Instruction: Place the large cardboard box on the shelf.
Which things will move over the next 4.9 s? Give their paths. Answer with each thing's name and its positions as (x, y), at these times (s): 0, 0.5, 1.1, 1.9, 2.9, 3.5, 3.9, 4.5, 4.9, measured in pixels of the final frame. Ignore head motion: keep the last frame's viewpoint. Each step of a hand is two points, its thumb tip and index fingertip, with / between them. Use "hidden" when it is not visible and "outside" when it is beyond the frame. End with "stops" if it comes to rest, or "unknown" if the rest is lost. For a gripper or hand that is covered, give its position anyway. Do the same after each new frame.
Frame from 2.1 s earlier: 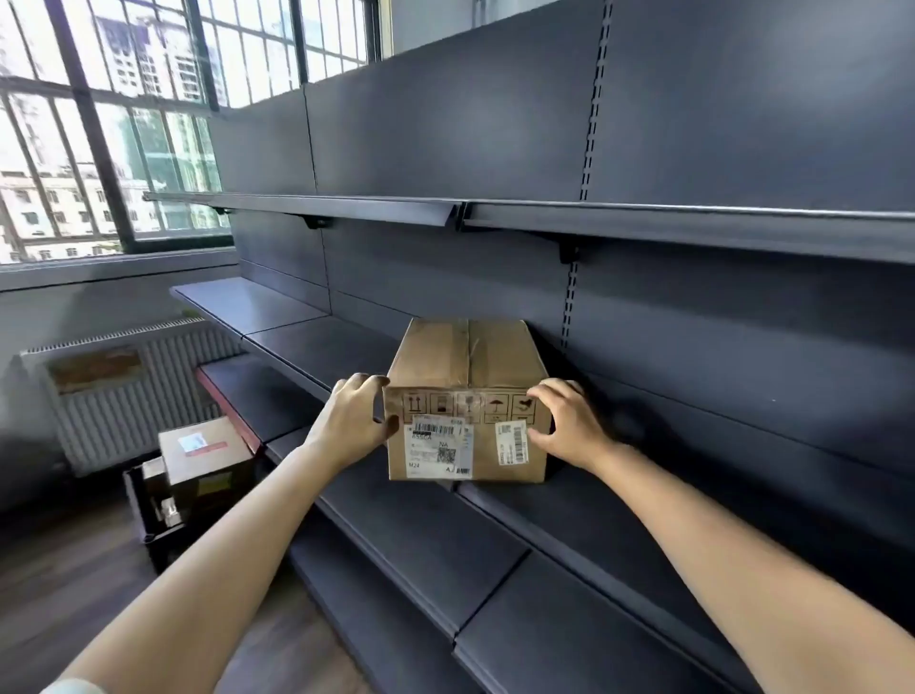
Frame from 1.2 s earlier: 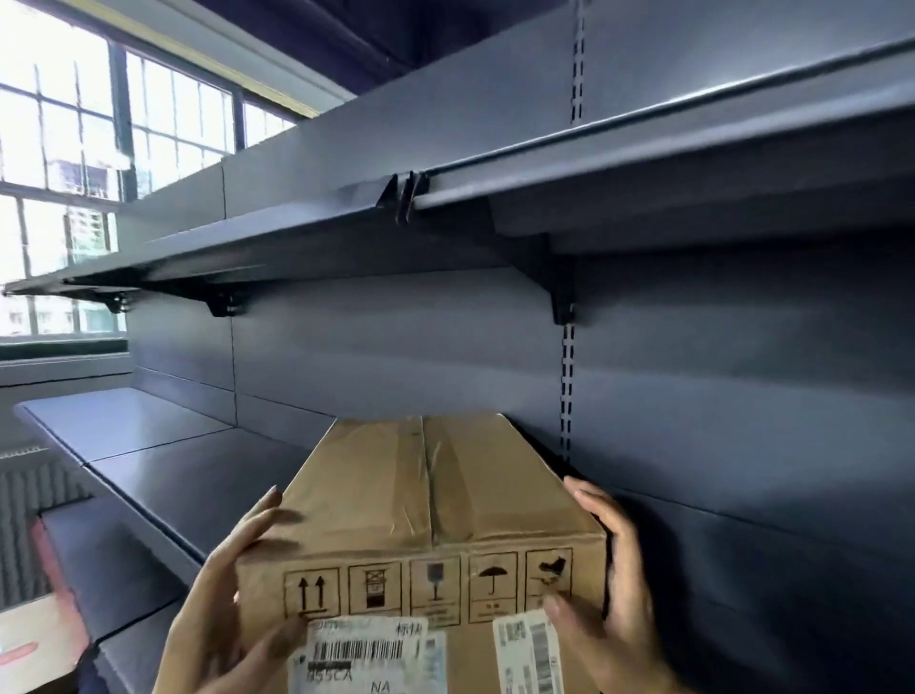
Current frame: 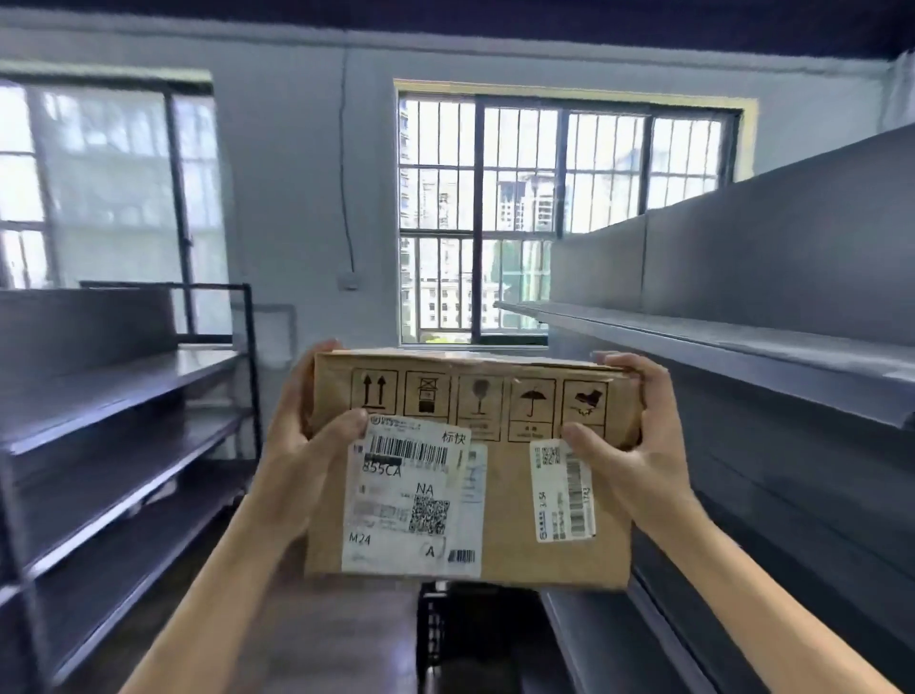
large cardboard box: (472, 468) (326, 364) (332, 387) (377, 373) (385, 352) (391, 346) (397, 342) (438, 340) (449, 339)
left hand: (369, 422)/(343, 342) (194, 301)/(168, 249) (259, 348)/(239, 305) (340, 349)/(327, 330) (361, 340)/(360, 328) (374, 334)/(373, 323) (386, 331)/(388, 321) (437, 330)/(446, 321) (458, 331)/(462, 320)
right hand: (560, 432)/(600, 366) (416, 316)/(446, 263) (385, 354)/(407, 317) (404, 352)/(418, 330) (403, 341)/(411, 330) (410, 340)/(414, 328) (411, 335)/(420, 327) (447, 334)/(457, 326) (455, 334)/(465, 327)

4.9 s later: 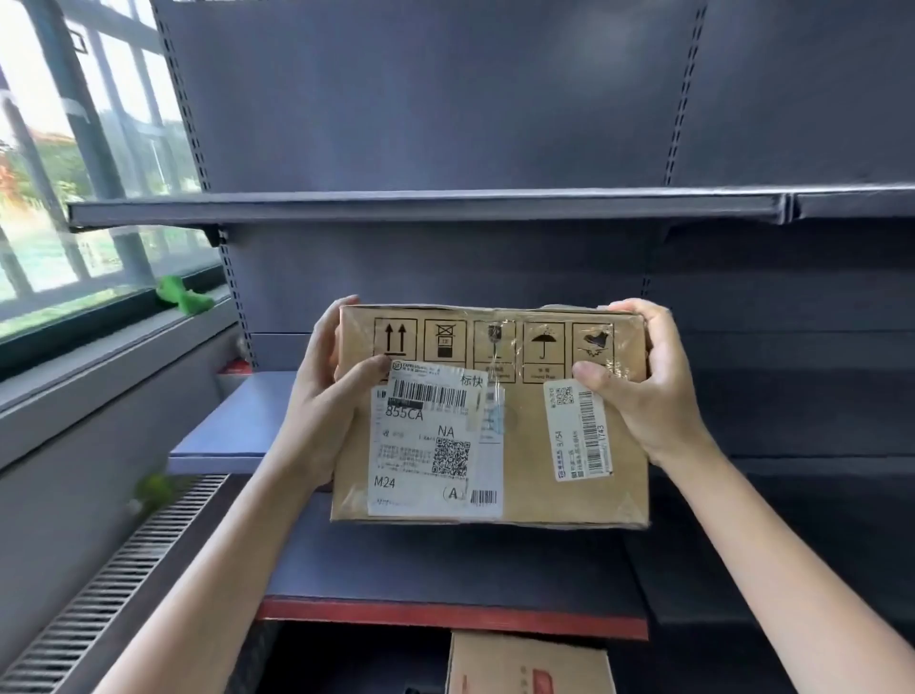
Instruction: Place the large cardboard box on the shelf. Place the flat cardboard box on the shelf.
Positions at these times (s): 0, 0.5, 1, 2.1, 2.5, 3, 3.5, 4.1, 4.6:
large cardboard box: (490, 415) (389, 403) (397, 388) (441, 398) (442, 396) (442, 381) stops
left hand: (386, 361)/(368, 301) (290, 351)/(267, 298) (304, 350)/(285, 301) (387, 393)/(372, 360) (388, 392)/(372, 360) (388, 394)/(364, 354) (375, 435)/(362, 398) (469, 608)/(460, 563) outside/(505, 678)
right hand: (577, 366)/(606, 311) (450, 357)/(491, 304) (457, 341)/(491, 299) (479, 392)/(501, 362) (480, 390)/(502, 359) (483, 391)/(516, 348) (497, 455)/(518, 417) (586, 620)/(612, 566) outside/(659, 645)

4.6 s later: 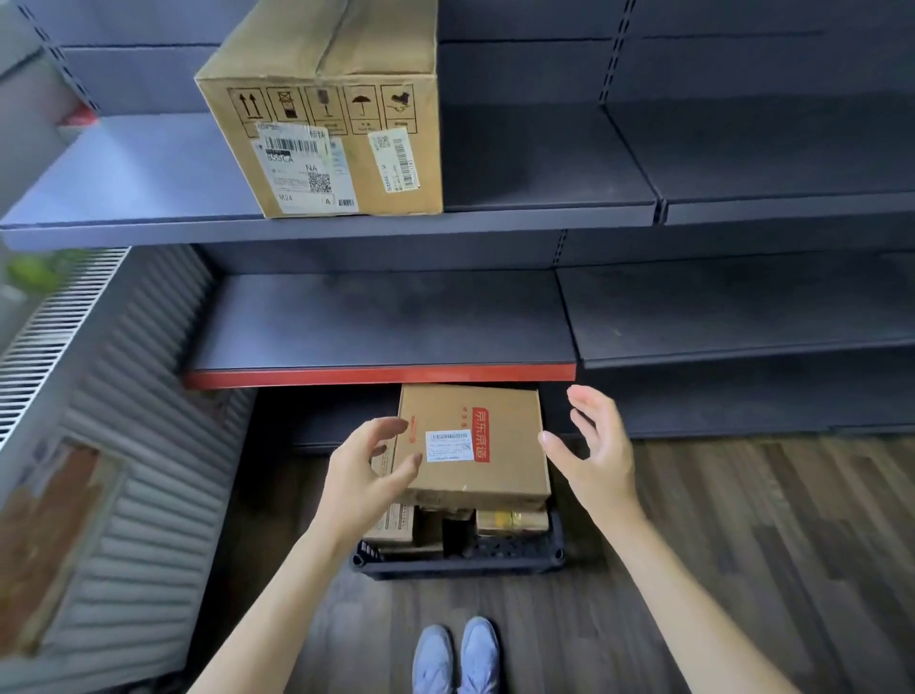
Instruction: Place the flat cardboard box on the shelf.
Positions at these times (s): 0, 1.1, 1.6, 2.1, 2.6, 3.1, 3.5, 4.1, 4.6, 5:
flat cardboard box with red logo: (470, 442) (470, 442) (463, 434) (464, 438) (460, 439) (459, 389) (425, 289) outside (62, 68) (206, 89)
left hand: (420, 454)/(413, 422) (402, 448)/(398, 432) (403, 453)/(396, 442) (408, 467)/(398, 445) (391, 471)/(379, 444) (353, 446)/(334, 403) (241, 385)/(171, 312) outside outside (119, 285)/outside
right hand: (537, 435)/(568, 385) (519, 468)/(531, 441) (537, 475)/(548, 452) (534, 479)/(541, 459) (540, 491)/(554, 467) (574, 443)/(603, 409) (651, 378)/(701, 313) (642, 234)/(789, 99) (598, 256)/(671, 145) (599, 239)/(696, 89)

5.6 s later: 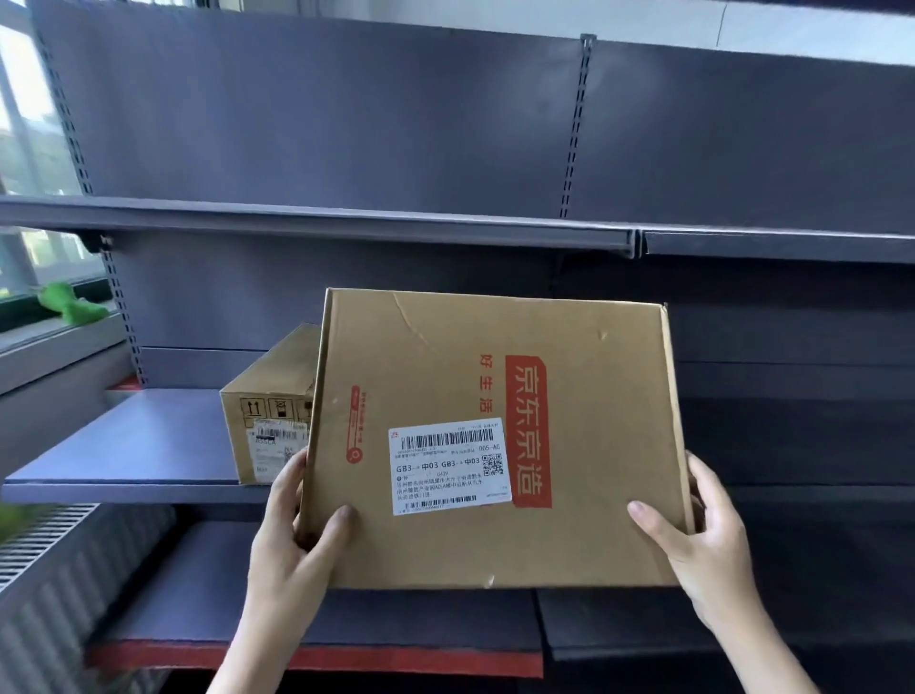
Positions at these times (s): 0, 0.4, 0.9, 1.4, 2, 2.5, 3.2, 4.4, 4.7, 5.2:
flat cardboard box with red logo: (496, 441) (595, 449) (574, 434) (546, 394) (530, 406) (526, 409) (531, 414) (516, 373) (513, 365) (510, 362)
left hand: (345, 509)/(314, 451) (459, 503)/(441, 448) (450, 491)/(430, 439) (473, 446)/(429, 394) (457, 463)/(422, 415) (453, 463)/(422, 421) (482, 439)/(451, 400) (464, 320)/(452, 305) (460, 314)/(450, 300) (457, 311)/(447, 298)
right hand: (625, 507)/(660, 449) (717, 508)/(739, 454) (689, 492)/(721, 442) (628, 442)/(662, 405) (598, 458)/(635, 423) (597, 456)/(635, 423) (602, 358)/(611, 341) (575, 325)/(584, 310) (566, 320)/(576, 306) (563, 320)/(571, 305)

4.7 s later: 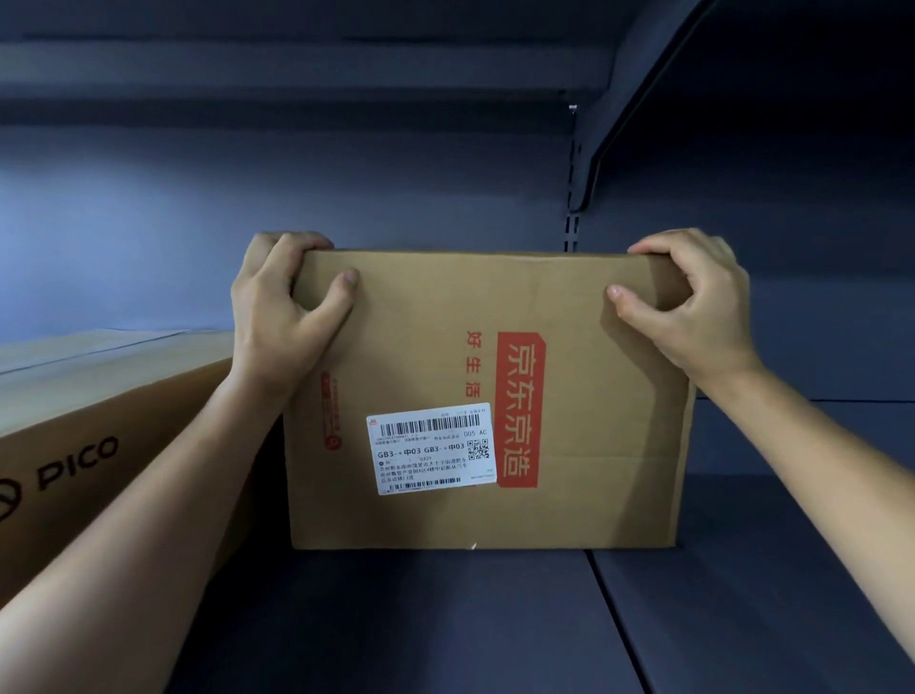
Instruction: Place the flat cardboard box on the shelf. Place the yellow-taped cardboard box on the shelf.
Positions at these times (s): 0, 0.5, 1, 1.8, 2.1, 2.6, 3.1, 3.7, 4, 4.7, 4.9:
flat cardboard box with red logo: (489, 401) (485, 394) (498, 361) hidden hidden hidden hidden hidden hidden hidden hidden
left hand: (345, 269)/(331, 246) (345, 269)/(331, 247) (327, 270)/(306, 213) unknown
right hand: (607, 286)/(626, 255) (599, 283)/(615, 256) (630, 276)/(656, 206) unknown

